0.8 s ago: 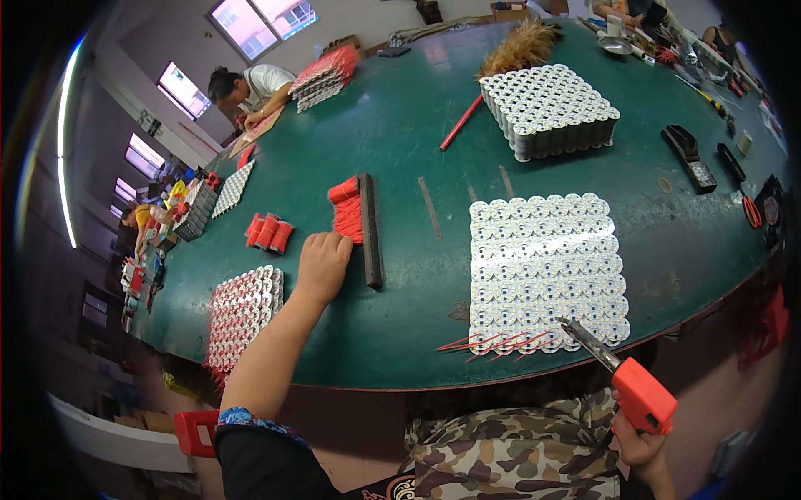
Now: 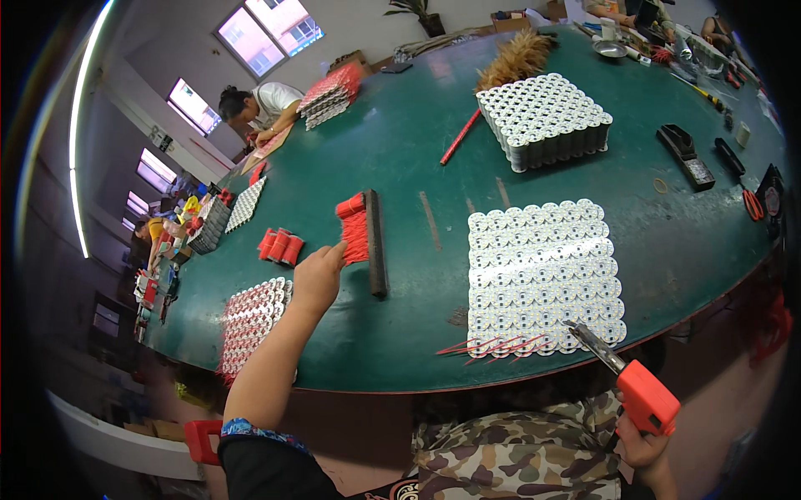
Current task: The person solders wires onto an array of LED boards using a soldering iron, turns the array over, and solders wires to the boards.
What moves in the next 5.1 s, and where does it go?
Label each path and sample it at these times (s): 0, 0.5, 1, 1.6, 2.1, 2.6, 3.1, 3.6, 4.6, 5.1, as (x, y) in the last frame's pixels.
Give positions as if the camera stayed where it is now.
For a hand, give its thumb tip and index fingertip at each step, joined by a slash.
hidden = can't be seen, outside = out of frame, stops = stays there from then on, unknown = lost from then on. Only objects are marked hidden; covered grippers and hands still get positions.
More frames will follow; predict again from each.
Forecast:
soldering iron with red-orange handle: (636, 387) (635, 389) (642, 398) (662, 387) (630, 399) (629, 397) (634, 393) (643, 391) (632, 406) (634, 405)
short red wire: hidden (365, 243) (434, 281) (555, 347) (560, 341) (558, 342) (559, 340) (558, 341) (560, 346) (562, 347)
left hand: (339, 263)/(344, 249) (357, 248)/(357, 244) (377, 244)/(376, 241) (531, 355)/(549, 345) (536, 352)/(552, 340) (537, 350)/(546, 340) (537, 350)/(546, 341) (536, 349)/(547, 340) (540, 364)/(555, 349) (539, 365)/(553, 350)
right hand: (627, 419)/(626, 398) (627, 422)/(628, 397) (626, 429)/(634, 410) (648, 424)/(650, 393) (612, 437)/(631, 396) (614, 434)/(631, 391) (627, 424)/(630, 396) (629, 427)/(636, 389) (615, 444)/(635, 400) (620, 438)/(641, 395)

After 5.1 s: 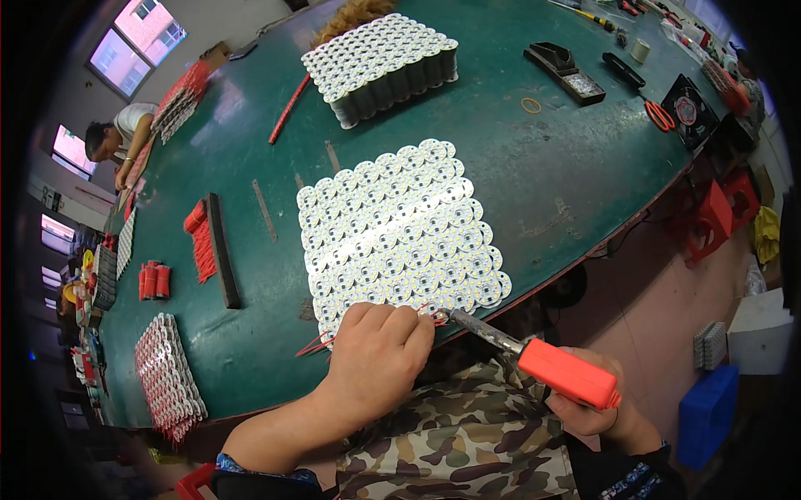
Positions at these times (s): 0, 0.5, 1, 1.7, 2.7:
soldering iron with red-orange handle: (551, 364) (565, 360) (575, 353) (561, 355) (573, 355)
short red wire: (437, 316) (437, 323) (447, 310) (451, 304) (450, 303)
left hand: (415, 343)/(426, 323) (413, 337)/(425, 321) (421, 326)/(436, 312) (425, 321)/(441, 308) (425, 321)/(439, 309)
right hand: (546, 401)/(555, 352) (565, 388)/(558, 371) (562, 394)/(573, 347) (552, 394)/(565, 345) (563, 389)/(569, 356)

